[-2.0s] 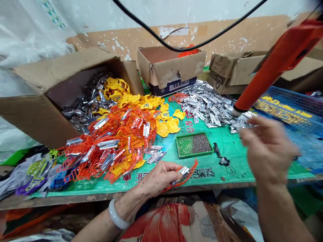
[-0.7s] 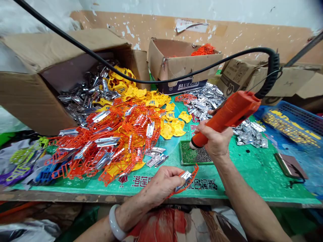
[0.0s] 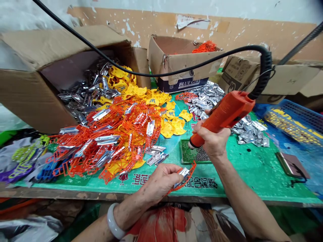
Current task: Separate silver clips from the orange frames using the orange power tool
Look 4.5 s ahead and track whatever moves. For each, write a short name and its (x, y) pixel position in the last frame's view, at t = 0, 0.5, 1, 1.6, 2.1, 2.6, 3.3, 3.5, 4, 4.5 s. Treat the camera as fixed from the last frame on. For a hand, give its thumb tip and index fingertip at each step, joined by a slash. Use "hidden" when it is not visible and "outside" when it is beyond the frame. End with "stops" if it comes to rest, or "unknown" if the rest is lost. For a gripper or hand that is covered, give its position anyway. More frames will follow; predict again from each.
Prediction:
orange electric screwdriver: (223, 117) (271, 142) (267, 144) (261, 146) (276, 154) (282, 163) (312, 94) stops
orange plastic frame with silver clip: (184, 178) (186, 180) (184, 180) (184, 181) (185, 183) (188, 177) (184, 165) (188, 167) (193, 170) (191, 170)
left hand: (183, 179)/(189, 183) (188, 179)/(192, 184) (187, 179)/(191, 182) (187, 179)/(190, 184) (188, 182)/(189, 188) (188, 181)/(191, 188) (180, 188)/(189, 179) (184, 192)/(192, 180) (189, 194)/(197, 185) (188, 193)/(196, 184)
right hand: (196, 126)/(202, 123) (241, 147)/(254, 135) (231, 155)/(235, 121) (222, 160)/(227, 125) (220, 168)/(227, 138) (251, 173)/(264, 130) (225, 170)/(285, 164) (202, 195)/(197, 187) (205, 193)/(197, 194) (203, 194)/(196, 193)

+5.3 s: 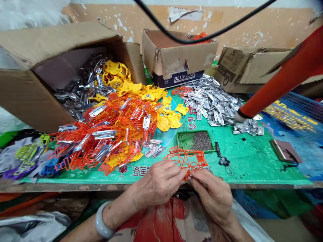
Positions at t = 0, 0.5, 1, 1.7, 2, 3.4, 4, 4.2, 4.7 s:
orange electric screwdriver: (285, 77) (285, 77) (285, 77) (285, 77) (285, 77) (281, 69) (246, 113) (242, 125) (233, 126)
orange plastic frame with silver clip: (186, 161) (185, 161) (183, 162) (186, 165) (186, 164) (181, 177) (178, 176) stops
left hand: (182, 181)/(189, 174) (182, 182)/(189, 177) (184, 185)/(187, 177) (180, 185)/(188, 181) (181, 185)/(189, 181) (184, 172)/(180, 180) (182, 169)/(180, 175) stops
right hand: (193, 181)/(188, 177) (192, 182)/(188, 178) (190, 181)/(188, 177) (189, 186)/(189, 184) (189, 186)/(189, 185) (290, 77)/(297, 57) (216, 119)/(229, 102) (210, 132)/(220, 114) (203, 138)/(212, 118)

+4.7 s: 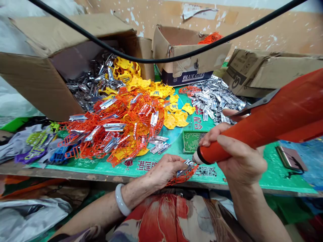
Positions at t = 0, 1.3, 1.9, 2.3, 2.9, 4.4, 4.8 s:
orange electric screwdriver: (262, 124) hidden (278, 131) (280, 113) (284, 72) stops
orange plastic frame with silver clip: (183, 173) (186, 174) (189, 163) (189, 161) (189, 162) (193, 170) (193, 171)
left hand: (189, 167)/(186, 174) (189, 169)/(188, 176) (186, 182)/(188, 177) (185, 178)/(191, 174) (191, 179)/(192, 176) (189, 197)/(188, 191) (189, 191)/(188, 194)

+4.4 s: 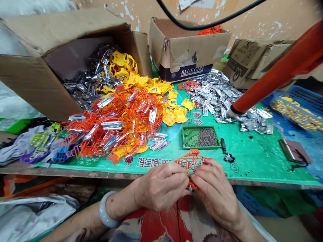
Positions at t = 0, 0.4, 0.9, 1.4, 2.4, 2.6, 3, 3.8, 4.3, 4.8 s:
orange electric screwdriver: (280, 74) (280, 74) (280, 74) (303, 71) (223, 99) (222, 100) (233, 93) (249, 102) (247, 111) (242, 113)
orange plastic frame with silver clip: (192, 165) (191, 166) (192, 173) (192, 167) (189, 164) (189, 163) (189, 163) (187, 166) (199, 164) (197, 162)
left hand: (188, 192)/(187, 186) (188, 186)/(187, 189) (190, 176)/(190, 185) (185, 162)/(184, 169) (183, 155)/(182, 165) (183, 155)/(181, 165) (183, 154)/(182, 164) (180, 159)/(181, 167) (193, 164)/(198, 165) (192, 161)/(197, 166)
right hand: (197, 185)/(190, 183) (195, 186)/(188, 189) (192, 180)/(189, 179) outside/(283, 71) (195, 110)/(205, 99) (194, 111)/(199, 111) (200, 107)/(208, 96) (233, 112)/(235, 106) (238, 120)/(242, 113) (236, 125)/(240, 122)

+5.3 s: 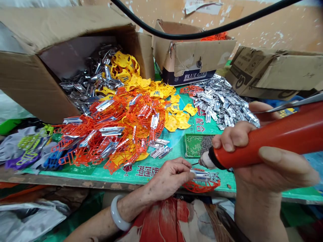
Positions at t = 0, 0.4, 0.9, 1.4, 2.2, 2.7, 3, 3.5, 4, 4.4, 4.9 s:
orange plastic frame with silver clip: (201, 182) (198, 177) (200, 178) (199, 178) (195, 175) (194, 176) (194, 177) (195, 165) (197, 165) (203, 169) (172, 175)
left hand: (196, 175)/(199, 182) (191, 170)/(194, 178) (191, 170)/(188, 181) (192, 170)/(187, 181) (192, 171)/(191, 184) (193, 173)/(192, 184) (195, 174)/(193, 184) (190, 178)/(191, 180) (191, 175)/(193, 179) (190, 184)/(198, 185) (160, 166)/(160, 159)
right hand: (265, 150)/(261, 111) (269, 164)/(264, 115) (260, 166)/(260, 117) (254, 168)/(250, 119) (249, 170)/(253, 125) (230, 179)/(229, 135) (238, 188)/(238, 143) (293, 151)/outside (263, 121)/(283, 111) (218, 158)/(213, 149) (186, 171)/(181, 165)

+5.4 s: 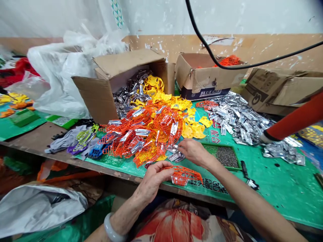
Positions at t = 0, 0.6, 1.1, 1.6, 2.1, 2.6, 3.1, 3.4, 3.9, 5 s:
orange plastic frame with silver clip: (185, 176) (190, 178) (202, 179) (205, 177) (205, 183) (208, 198) (211, 200) (210, 199) (209, 197) (207, 196)
silver clip: (177, 148) (186, 146) (197, 159) (207, 169) (207, 171) (206, 177) hidden hidden hidden hidden
left hand: (175, 170)/(174, 169) (182, 170)/(182, 167) (190, 165)/(191, 158) (197, 176)/(200, 169) (198, 172)/(201, 168) (201, 173)/(202, 178) (203, 177)/(203, 183) (205, 180)/(207, 186) (204, 177)/(206, 184) (202, 175)/(204, 179)
right hand: (180, 147)/(179, 149) (186, 150)/(182, 143) (203, 161)/(199, 158) (214, 172)/(204, 165) (215, 178)/(203, 170) (212, 184)/(202, 178) (215, 190)/(210, 182) (214, 190)/(211, 184) (212, 189)/(211, 183) (212, 186)/(208, 181)

